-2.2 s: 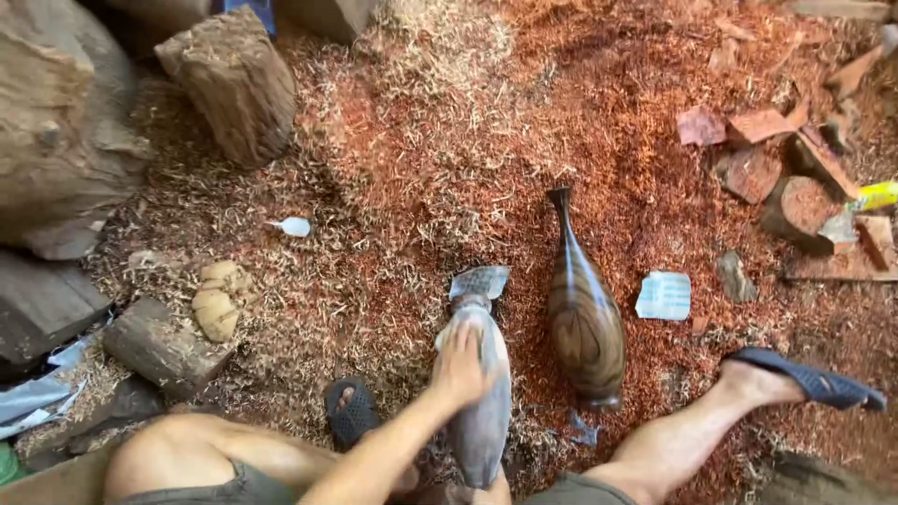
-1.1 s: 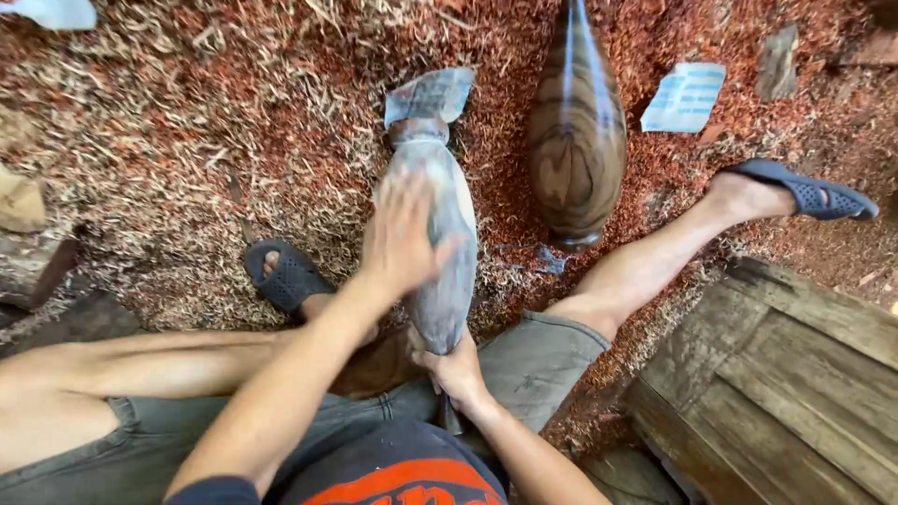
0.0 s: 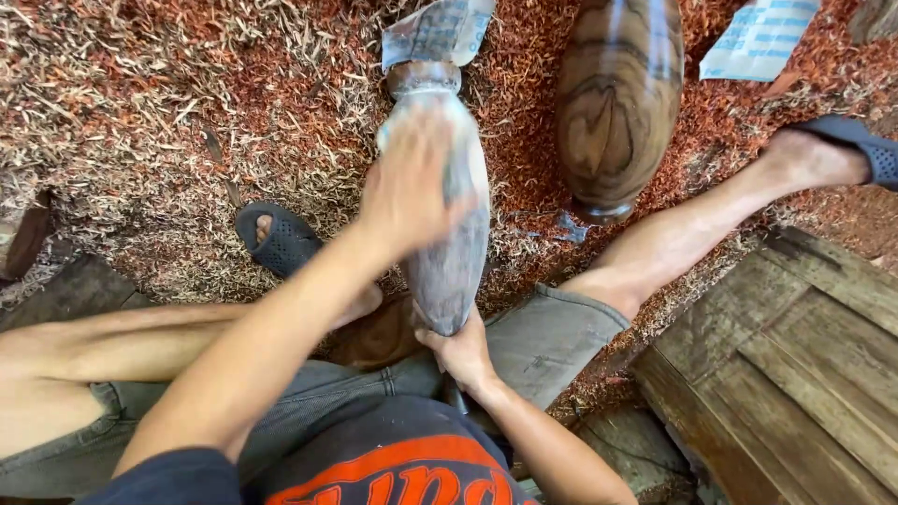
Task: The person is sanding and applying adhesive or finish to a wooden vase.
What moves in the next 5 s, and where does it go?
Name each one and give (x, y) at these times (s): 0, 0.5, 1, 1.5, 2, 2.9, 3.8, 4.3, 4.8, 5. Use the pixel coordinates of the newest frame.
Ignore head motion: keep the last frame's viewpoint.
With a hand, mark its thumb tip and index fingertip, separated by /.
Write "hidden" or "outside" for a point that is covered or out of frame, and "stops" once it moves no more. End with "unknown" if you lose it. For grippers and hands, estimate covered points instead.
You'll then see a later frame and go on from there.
dusty grey wooden vase: (443, 224) (434, 206) (435, 204) (441, 205) (442, 206) (437, 210) (429, 197) (416, 203) stops
folded sandpaper piece: (418, 118) (472, 210) (434, 290) (413, 118) (427, 200) (479, 183) (494, 234) (468, 251) (417, 130) (464, 213)
left hand: (478, 232)/(451, 153) (468, 256)/(473, 221) (443, 308)/(454, 273) (439, 225)/(449, 191) (445, 266)/(456, 228) (460, 248)/(480, 224) (476, 240)/(475, 222) (433, 297)/(452, 271) (439, 214)/(450, 181) (434, 246)/(456, 219)
right hand: (418, 333)/(435, 298) (422, 328)/(431, 301) (425, 328)/(436, 302) (422, 334)/(431, 306) (425, 335)/(433, 310) (419, 335)/(440, 299) (419, 334)/(439, 296) (415, 330)/(457, 289) stops

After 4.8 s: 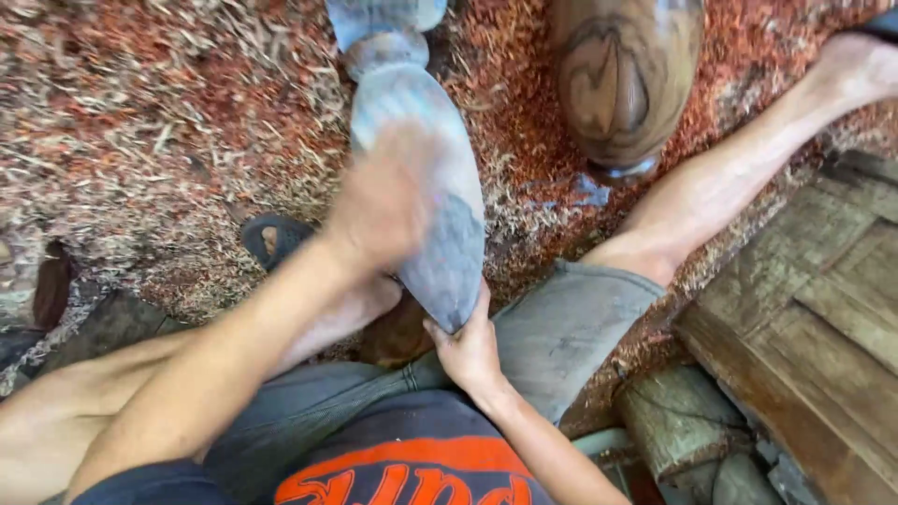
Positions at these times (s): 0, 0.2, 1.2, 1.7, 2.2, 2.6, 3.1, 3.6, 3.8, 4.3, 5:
dusty grey wooden vase: (428, 196) (424, 193) (436, 185) (445, 195) (439, 183) (436, 193) (434, 189) (447, 204) (433, 180) (444, 194) (427, 176)
folded sandpaper piece: (400, 119) (465, 201) (476, 274) (393, 129) (421, 145) (412, 179) (480, 242) (443, 91) (472, 236) (434, 177) (533, 223)
left hand: (438, 207)/(444, 169) (438, 242)/(458, 208) (449, 277)/(471, 241) (451, 233)/(452, 190) (466, 230)/(451, 177) (465, 231)/(441, 173) (462, 257)/(472, 216) (465, 192)/(469, 150) (473, 269)/(477, 231) (461, 229)/(469, 191) (520, 222)/(501, 208)
right hand: (433, 321)/(480, 271) (433, 320)/(474, 271) (441, 326)/(460, 279) (438, 325)/(461, 272) (445, 316)/(461, 290) (441, 320)/(455, 283) (440, 320)/(458, 275) (438, 319)/(459, 273) (440, 321)/(461, 277) (439, 322)/(457, 275) (529, 283)/(617, 206)

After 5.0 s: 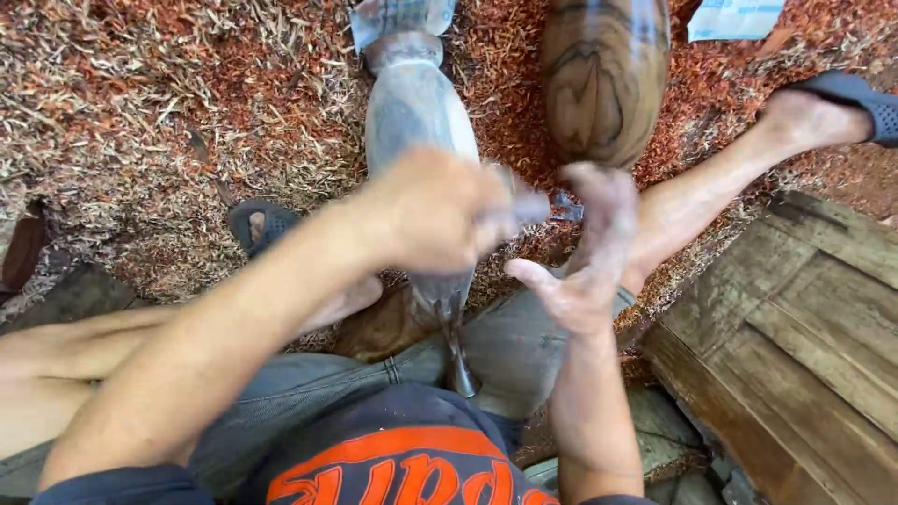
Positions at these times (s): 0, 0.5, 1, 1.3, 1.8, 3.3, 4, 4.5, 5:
dusty grey wooden vase: (424, 154) (426, 187) (419, 176) (422, 178) (421, 177) stops
folded sandpaper piece: (516, 205) (486, 200) (480, 178) (484, 119) (470, 122) (468, 118) (474, 125) stops
small white glue bottle: hidden hidden hidden (317, 167) (327, 160) (361, 150) (423, 156) stops
left hand: (505, 202)/(488, 191) outside unknown
right hand: (509, 262)/(591, 196) (495, 185)/(498, 159) (477, 181)/(482, 153) (500, 131)/(493, 117) (488, 152)/(476, 130) (488, 151)/(477, 128) (498, 159)/(483, 135) stops

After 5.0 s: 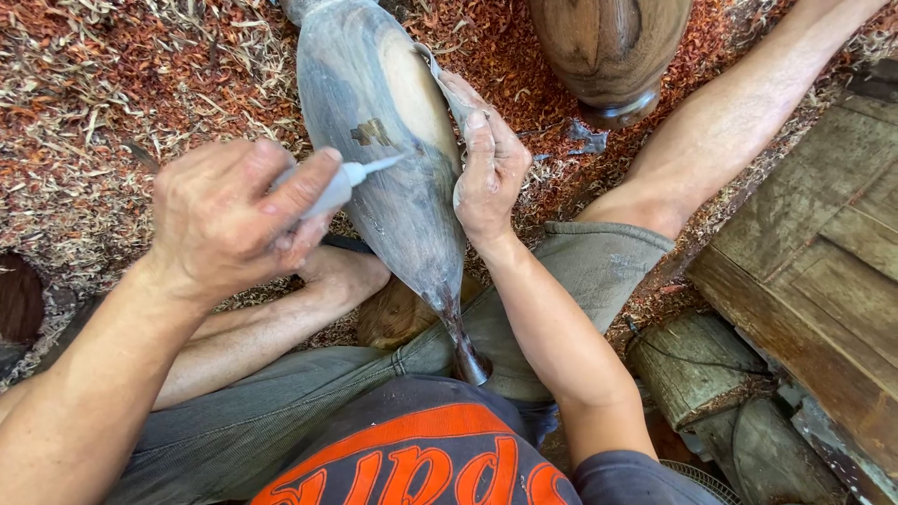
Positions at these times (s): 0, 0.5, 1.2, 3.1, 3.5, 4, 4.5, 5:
dusty grey wooden vase: (384, 151) (384, 154) (373, 159) (381, 160) (377, 159) (385, 151) (323, 184) (323, 190)
folded sandpaper piece: (438, 76) (441, 81) (412, 86) (452, 132) (439, 212) (443, 235) (327, 259) (327, 76)
small white glue bottle: (323, 189) (315, 215) (189, 249) hidden hidden hidden hidden hidden
left hand: (325, 189)/(333, 149) (321, 220)/(326, 183) (230, 263)/(173, 223) unknown
right hand: (478, 115)/(455, 84) (477, 113)/(453, 83) (436, 158)/(412, 123) (449, 168)/(454, 123) (447, 225)/(425, 191) (448, 245)/(427, 221) (339, 265)/(338, 261) (353, 207)/(326, 193)

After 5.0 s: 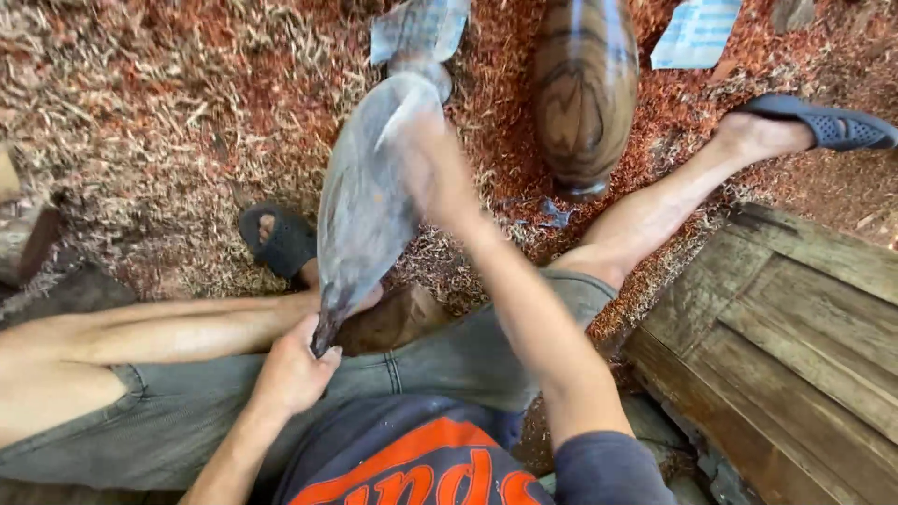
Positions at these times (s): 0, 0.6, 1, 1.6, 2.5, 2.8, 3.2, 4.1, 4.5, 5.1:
dusty grey wooden vase: (370, 196) (376, 179) (380, 177) (383, 178) (381, 177) (385, 181) (385, 178) (384, 184) (381, 172) (375, 198)
folded sandpaper piece: (407, 115) (381, 193) (369, 220) (365, 240) (402, 178) (373, 252) (359, 254) (364, 265) (378, 242) (405, 114)
left hand: (338, 353)/(332, 326) (340, 343)/(341, 318) (335, 340)/(335, 318) (340, 336)/(334, 308) (343, 337)/(336, 306) (341, 335)/(335, 305) (343, 337)/(334, 310) (344, 338)/(333, 311) (351, 366)/(360, 324) (359, 365)/(361, 328)
right hand: (395, 210)/(378, 195) (387, 218)/(377, 196) (373, 240)/(366, 215) (381, 246)/(368, 229) (392, 209)/(390, 186) (380, 253)/(378, 227) (369, 253)/(362, 230) (393, 242)/(374, 234) (390, 237)/(384, 206) (390, 179)/(379, 150)

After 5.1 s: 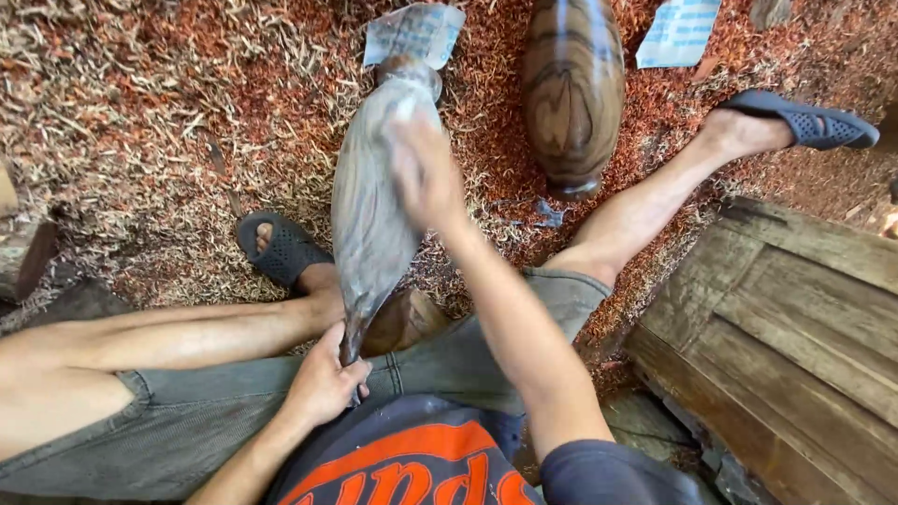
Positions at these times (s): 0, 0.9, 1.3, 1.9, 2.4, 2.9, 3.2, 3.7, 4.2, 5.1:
dusty grey wooden vase: (379, 199) (384, 195) (386, 191) (384, 197) (392, 183) (393, 185) (384, 194) (382, 178) (388, 180) (389, 186)
folded sandpaper piece: (407, 115) (422, 102) (432, 110) (421, 167) (359, 262) (357, 266) (386, 149) (355, 224) (382, 255) (377, 297)
left hand: (369, 366)/(369, 329) (370, 361)/(371, 331) (368, 361)/(369, 335) (365, 357)/(371, 325) (366, 357)/(370, 323) (368, 356)/(370, 325) (366, 362)/(370, 330) (375, 377)/(373, 347) (382, 351)/(374, 317) (254, 211)/(162, 144)
right hand: (394, 179)/(382, 151) (419, 143)/(415, 110) (417, 163)/(411, 153) (401, 186)/(403, 156) (357, 262)/(343, 240) (361, 281)/(345, 257) (365, 209)/(355, 190) (356, 245)/(343, 225) (373, 253)/(365, 229) (394, 268)/(377, 250)

